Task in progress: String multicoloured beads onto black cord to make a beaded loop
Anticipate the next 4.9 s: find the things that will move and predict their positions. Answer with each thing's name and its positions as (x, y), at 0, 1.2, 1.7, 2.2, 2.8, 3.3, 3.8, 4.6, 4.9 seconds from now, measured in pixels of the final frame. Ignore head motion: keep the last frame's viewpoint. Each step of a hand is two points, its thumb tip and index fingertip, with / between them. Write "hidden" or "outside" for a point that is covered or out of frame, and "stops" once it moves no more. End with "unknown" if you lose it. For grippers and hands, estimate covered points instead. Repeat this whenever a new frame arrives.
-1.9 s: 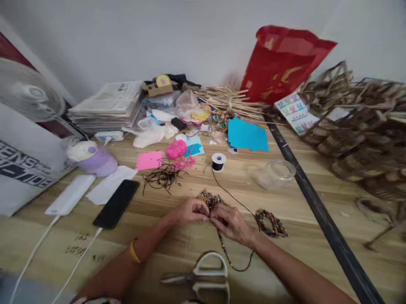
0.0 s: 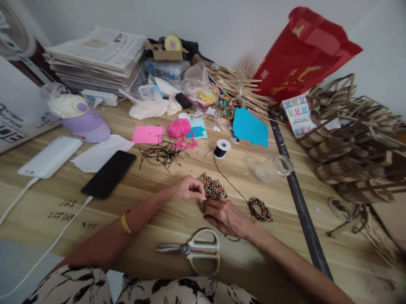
black cord strung with multicoloured beads: (226, 236) (211, 219) (211, 208) (242, 240) (231, 233) (229, 232) (217, 224) (212, 228) (213, 227)
left hand: (206, 201)/(202, 200) (214, 201)/(210, 203) (218, 198)/(214, 201) (212, 197)/(212, 198) (210, 194)/(206, 197) (207, 198)/(206, 200) (201, 188)/(200, 190) (196, 178)/(197, 182) (198, 179)/(199, 183)

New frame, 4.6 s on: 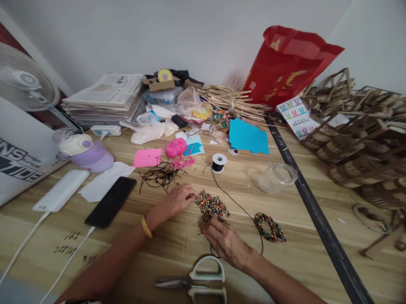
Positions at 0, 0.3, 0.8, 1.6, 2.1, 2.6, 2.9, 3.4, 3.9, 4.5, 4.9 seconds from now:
black cord strung with multicoloured beads: (214, 255) (214, 254) (215, 256) (234, 264) stops
small bead: hidden hidden (198, 200) (203, 214) (204, 222) stops
left hand: (194, 197)/(196, 201) (196, 198)/(198, 202) (197, 200)/(199, 202) (203, 219)/(203, 215) (204, 226)/(203, 222) stops
right hand: (206, 236)/(201, 237) (205, 235)/(202, 238) (207, 234)/(204, 238) (215, 224)/(213, 229) (212, 224)/(212, 229) (211, 226)/(210, 230) stops

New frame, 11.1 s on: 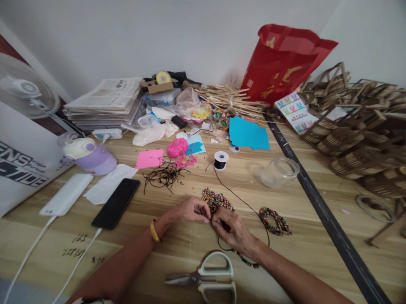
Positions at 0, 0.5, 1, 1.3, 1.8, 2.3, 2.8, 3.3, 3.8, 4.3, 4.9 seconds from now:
left hand: (211, 225)/(209, 221) (211, 226)/(210, 221) (211, 226)/(209, 218) (212, 226)/(209, 220) (212, 225)/(209, 219) (214, 226)/(211, 222) (215, 225)/(210, 222) (211, 216)/(206, 216) (212, 218)/(208, 217) stops
right hand: (214, 222)/(214, 228) (214, 222)/(212, 226) (213, 222)/(213, 225) (213, 222)/(215, 225) (213, 222)/(216, 226) (212, 225)/(215, 225) (213, 225)/(213, 224) (219, 221)/(223, 229) (212, 224)/(213, 220) stops

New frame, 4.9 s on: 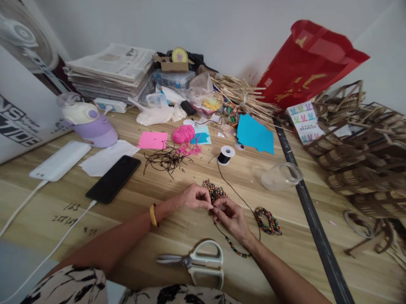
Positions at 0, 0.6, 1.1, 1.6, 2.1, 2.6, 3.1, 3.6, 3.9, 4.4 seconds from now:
left hand: (213, 209)/(208, 207) (212, 209)/(207, 208) (210, 211)/(207, 209) (209, 205)/(206, 205) (202, 196)/(202, 197) (206, 201)/(205, 202) (205, 201)/(205, 202) (207, 207)/(208, 206) stops

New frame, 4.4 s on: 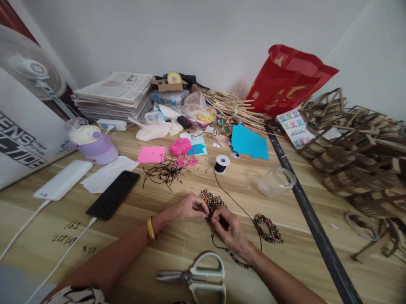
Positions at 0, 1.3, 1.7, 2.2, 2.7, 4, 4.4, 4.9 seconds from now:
right hand: (213, 218)/(214, 223) (213, 220)/(213, 223) (213, 220)/(213, 223) (212, 220)/(213, 223) (212, 220)/(213, 223) (211, 222)/(211, 223) (213, 222)/(217, 231) (210, 222)/(211, 221)

